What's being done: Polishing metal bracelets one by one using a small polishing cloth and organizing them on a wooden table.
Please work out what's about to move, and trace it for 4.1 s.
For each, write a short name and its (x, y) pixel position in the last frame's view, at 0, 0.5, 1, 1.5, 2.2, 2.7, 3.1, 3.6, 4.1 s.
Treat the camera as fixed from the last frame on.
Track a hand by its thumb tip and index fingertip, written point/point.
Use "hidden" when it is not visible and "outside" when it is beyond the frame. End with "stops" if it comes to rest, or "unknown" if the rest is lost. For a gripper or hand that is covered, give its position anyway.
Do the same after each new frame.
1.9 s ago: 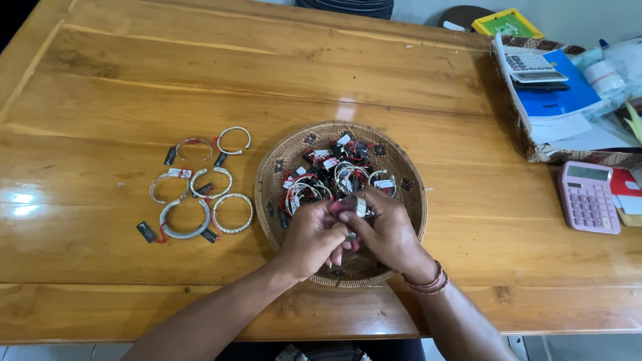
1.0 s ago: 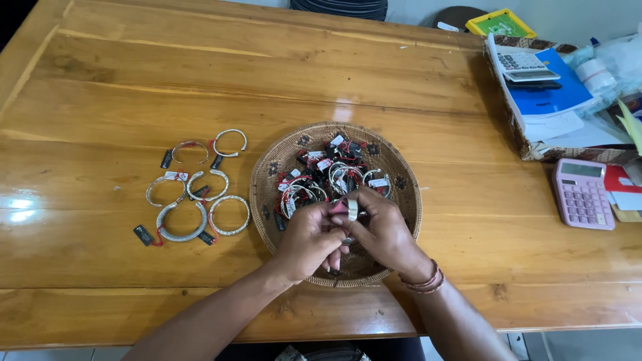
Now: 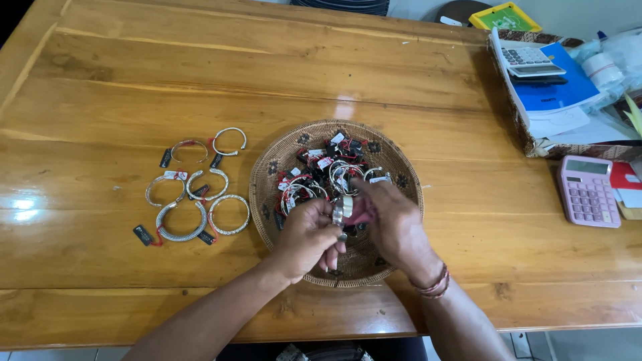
pink polishing cloth: (361, 211) (365, 215) (338, 208) (339, 211) (367, 239) (370, 221) (364, 223) (352, 213) (379, 189)
wide silver cuff bracelet: (343, 216) (334, 205) (354, 218) (350, 222) (338, 220) (348, 203) (345, 208) (352, 213) (371, 188)
left hand: (338, 232)/(345, 222) (333, 224)/(340, 209) (341, 233)/(346, 221) (343, 237)/(349, 229) (341, 211)/(353, 227) (350, 225)/(348, 223) (352, 228)/(351, 231) (348, 220)/(357, 220) (366, 201)/(366, 213)
right hand: (365, 202)/(352, 185) (364, 204)/(354, 186) (338, 216)/(339, 210) (342, 209)/(342, 210) (362, 215)/(357, 224) (368, 192)/(365, 202) (364, 190)/(361, 203) (349, 207)/(355, 204) (372, 187)/(367, 196)

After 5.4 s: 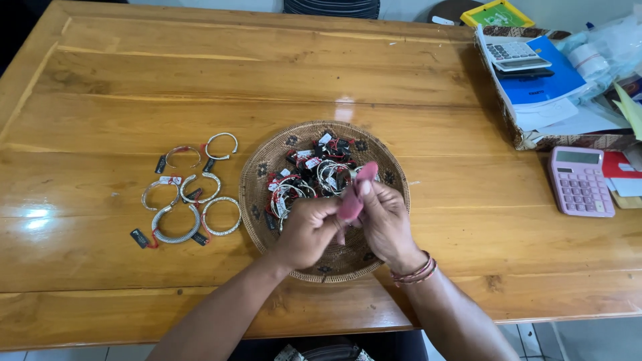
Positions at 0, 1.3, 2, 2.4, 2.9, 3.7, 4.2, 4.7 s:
pink polishing cloth: (356, 194) (359, 214) (376, 204) (377, 207) (353, 210) (373, 191) (364, 203) (366, 207)
wide silver cuff bracelet: (350, 191) (357, 194) (366, 202) (369, 218) (360, 195) (358, 208) (355, 220) (345, 214)
left hand: (353, 215)/(361, 221) (347, 217)/(350, 226) (342, 220)/(350, 225) (351, 227)/(352, 231) (337, 216)/(341, 223) (350, 223)/(354, 236) (353, 235)/(360, 244) (338, 223)/(346, 233)
right hand: (366, 183)/(345, 201) (366, 190)/(360, 205) (378, 192)/(374, 206) (367, 194)/(366, 211) (363, 196)/(358, 206) (394, 179)/(381, 197) (374, 197)/(366, 188) (375, 213)/(366, 212)

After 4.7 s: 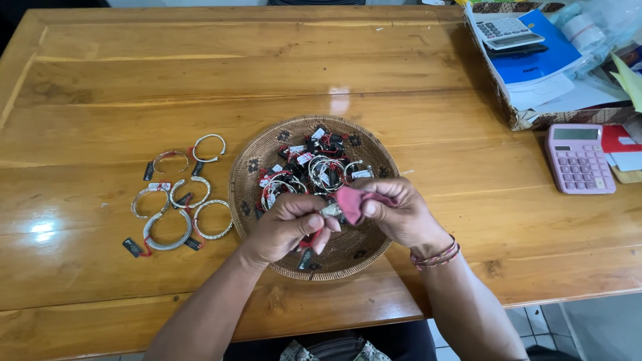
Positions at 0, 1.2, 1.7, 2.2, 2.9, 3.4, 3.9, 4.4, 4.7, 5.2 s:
pink polishing cloth: (353, 202) (333, 217) (331, 222) (325, 220) (325, 220) (323, 221) (328, 218) (326, 219) (328, 215) (334, 212)
left hand: (326, 220)/(335, 230) (333, 236)/(341, 233) (332, 238)/(335, 238) (335, 241)/(336, 242) (334, 237)/(331, 242) (335, 240)/(333, 243) (331, 231)/(326, 233) (330, 232)/(322, 231) (328, 230)/(324, 229) (335, 232)/(333, 226)
right hand: (363, 207)/(354, 207) (333, 227)/(337, 240) (329, 229)/(338, 244) (323, 225)/(333, 241) (324, 223)/(332, 241) (322, 225)/(336, 243) (322, 223)/(330, 239) (327, 221)/(336, 236) (322, 219)/(333, 228) (328, 213)/(340, 225)

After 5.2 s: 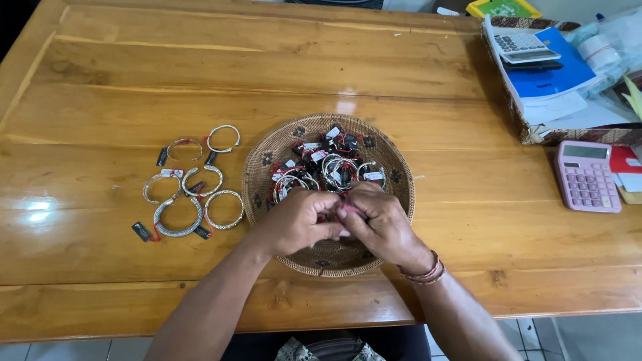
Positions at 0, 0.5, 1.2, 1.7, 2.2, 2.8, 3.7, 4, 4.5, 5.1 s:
pink polishing cloth: (349, 211) (351, 215) (351, 190) (343, 201) (355, 200) (355, 207) (355, 206) (356, 215) (369, 214) (367, 221)
wide silver cuff bracelet: hidden hidden (338, 185) (333, 177) (342, 186) (345, 183) (344, 194) (344, 198) (355, 202) (356, 198)
left hand: (350, 230)/(347, 224) (343, 225)/(342, 220) (342, 200)/(314, 153) (342, 189)/(345, 186) (352, 206)/(348, 214) (343, 191)/(343, 195) (344, 213)/(345, 216) (344, 211)/(344, 218) (346, 218)/(352, 224) (341, 217)/(349, 222)
right hand: (343, 211)/(353, 224) (340, 206)/(351, 224) (350, 194)/(338, 188) (344, 200)/(338, 198) (344, 194)/(342, 189) (348, 197)/(342, 203) (358, 183)/(354, 204) (356, 192)/(350, 201) (374, 182)/(369, 200) (371, 189)/(367, 204)

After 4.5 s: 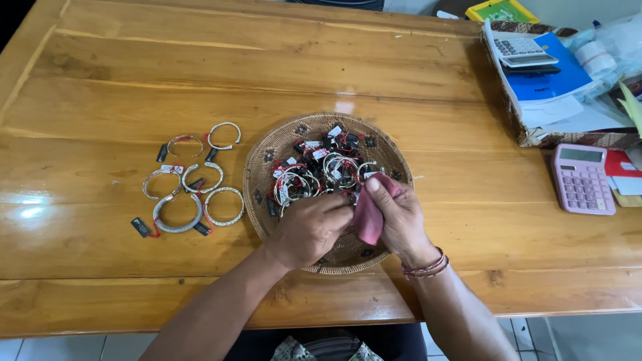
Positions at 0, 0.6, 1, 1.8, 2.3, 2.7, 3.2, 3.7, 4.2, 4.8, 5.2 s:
pink polishing cloth: (370, 213) (368, 219) (366, 213) (389, 206) (345, 225) (351, 213) (339, 183) (339, 185) (355, 198) (355, 198) (361, 195)
wide silver cuff bracelet: (356, 201) (358, 197) (353, 198) (354, 201) (354, 203) (343, 179) (337, 194) (337, 196) (347, 190) hidden hidden
left hand: (347, 216)/(353, 222) (342, 215)/(351, 220) (341, 217)/(350, 215) (346, 210)/(349, 214) (346, 209)/(349, 216) (337, 196)/(339, 199) (347, 210)/(339, 214) (341, 201)/(346, 202) (345, 208)/(348, 210) (337, 202)/(343, 206) (339, 204)/(342, 208)
right hand: (375, 181)/(370, 199) (373, 187)/(368, 203) (359, 187)/(358, 207) (399, 182)/(389, 174) (363, 197)/(358, 198) (355, 201)/(356, 188) (346, 202)/(353, 176) (355, 195)/(351, 179) (355, 193)/(353, 203) (342, 197)/(347, 207) (353, 190)/(352, 198)

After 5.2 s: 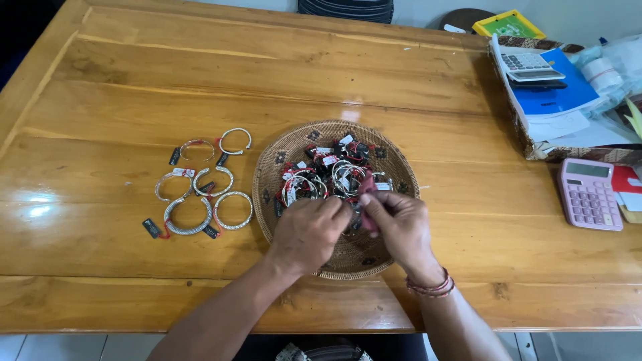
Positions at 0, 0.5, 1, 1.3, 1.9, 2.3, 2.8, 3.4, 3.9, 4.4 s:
pink polishing cloth: (367, 203) (366, 206) (372, 206) (377, 206) (375, 213) (372, 207) (389, 198) (422, 181) (393, 193) (407, 213)
wide silver cuff bracelet: hidden hidden (360, 208) (363, 213) (362, 211) (363, 212) (371, 219) (345, 197) hidden hidden
left hand: (346, 211)/(349, 215) (352, 218)/(353, 223) (355, 220)/(361, 225) (350, 224)/(356, 226) (352, 227)/(356, 230) (358, 231)/(359, 234) (357, 238)/(367, 237) (347, 227)/(347, 225) (223, 168)/(227, 164) (230, 170)/(236, 169)
right hand: (360, 197)/(358, 205) (360, 200)/(361, 214) (374, 190)/(371, 218) (376, 189)/(375, 207) (374, 201)/(377, 221) (368, 207)/(370, 221) (383, 183)/(377, 207) (402, 174)/(386, 188) (376, 191)/(379, 206) (383, 214)/(409, 227)

